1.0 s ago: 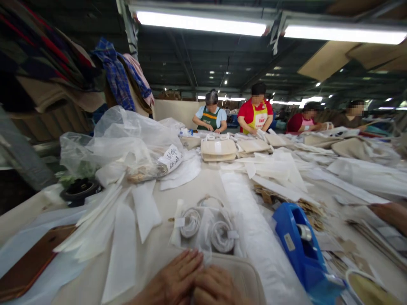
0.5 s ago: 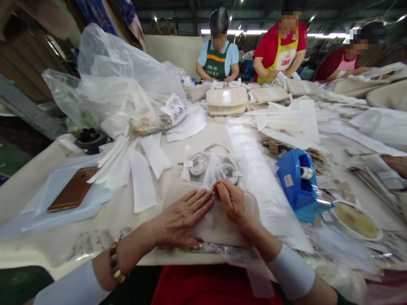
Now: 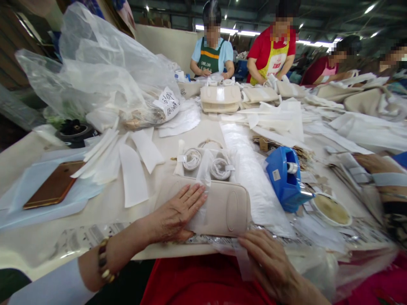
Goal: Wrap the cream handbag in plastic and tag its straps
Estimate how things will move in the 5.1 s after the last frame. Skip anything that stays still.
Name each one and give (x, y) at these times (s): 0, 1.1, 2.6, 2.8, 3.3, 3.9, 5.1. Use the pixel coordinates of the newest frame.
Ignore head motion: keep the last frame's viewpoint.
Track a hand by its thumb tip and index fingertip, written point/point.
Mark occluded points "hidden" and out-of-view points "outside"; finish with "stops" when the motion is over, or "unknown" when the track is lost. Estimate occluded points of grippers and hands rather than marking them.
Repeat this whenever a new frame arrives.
cream handbag: (203, 206) (214, 194) stops
translucent wrapping strip: (202, 191) (203, 230) (210, 178) (212, 176) (211, 177) (212, 201) (212, 204)
left hand: (188, 230)/(205, 198) (205, 214)/(214, 184) (199, 216)/(214, 188) (199, 217)/(215, 189) (204, 216)/(218, 189) stops
right hand: (252, 259)/(236, 243) (199, 281)/(195, 282) (221, 163)/(221, 166) (231, 150)/(233, 160) (225, 169)/(221, 164) (228, 207)/(212, 185) (220, 202)/(208, 198)

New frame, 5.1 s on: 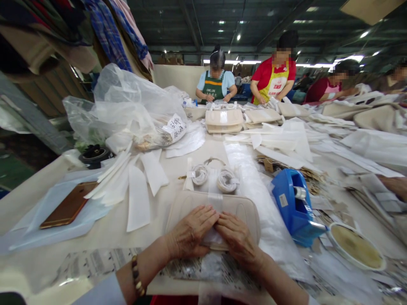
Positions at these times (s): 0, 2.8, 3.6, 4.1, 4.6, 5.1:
translucent wrapping strip: (213, 233) (214, 258) (215, 220) (214, 213) (214, 210) (216, 210)
left hand: (205, 249)/(218, 219) (214, 250)/(220, 214) (208, 231)/(219, 222) (211, 230)/(212, 239) (215, 230)/(219, 217) (215, 231)/(219, 216)
right hand: (221, 232)/(208, 226) (213, 294)/(207, 296) (220, 209)/(212, 213) (220, 207)/(218, 214) (218, 207)/(218, 214) (219, 203)/(219, 207)

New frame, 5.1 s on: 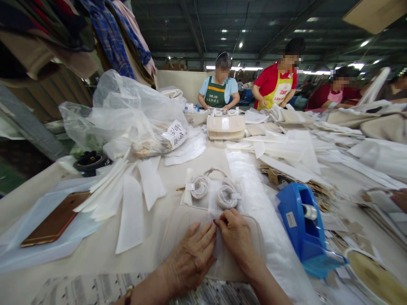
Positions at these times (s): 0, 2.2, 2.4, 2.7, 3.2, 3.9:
right hand: (220, 219)/(220, 224) (331, 297)/(327, 304) (279, 275)/(280, 284) (225, 218)/(222, 226) (210, 212)/(212, 209) (221, 247)/(206, 232)

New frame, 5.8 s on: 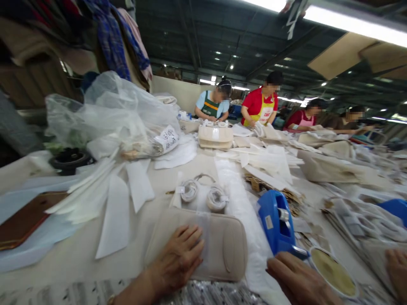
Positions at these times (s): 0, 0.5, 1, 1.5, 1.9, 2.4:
left hand: (200, 255)/(204, 245) (201, 259)/(203, 244) (202, 258)/(203, 243) (201, 257)/(204, 243) (202, 257)/(204, 242) (199, 256)/(198, 255)

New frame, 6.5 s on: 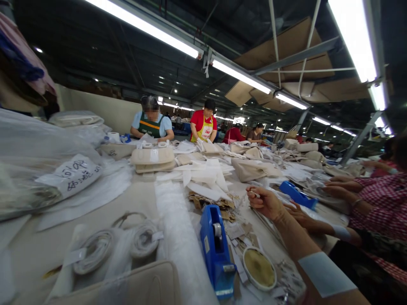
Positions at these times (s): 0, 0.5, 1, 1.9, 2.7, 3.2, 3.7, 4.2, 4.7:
brown hang tag with string: (242, 203) (185, 281) outside outside outside outside outside hidden outside
right hand: (251, 192)/(248, 189) (204, 251)/(200, 255) (173, 260)/(170, 257) (179, 270)/(188, 279) (157, 289)/(158, 295) outside outside outside (135, 262)/(141, 258)

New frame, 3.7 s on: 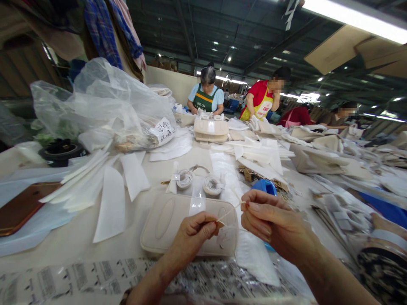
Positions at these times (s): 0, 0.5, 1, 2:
brown hang tag with string: (218, 227) (194, 259) (209, 252) (209, 172)
left hand: (218, 223)/(220, 230) (206, 253)/(206, 257) (216, 245)/(217, 246) (214, 170)/(211, 169)
right hand: (248, 206)/(245, 207) (235, 207)/(234, 211) (238, 185)/(235, 187) (203, 165)/(206, 167)

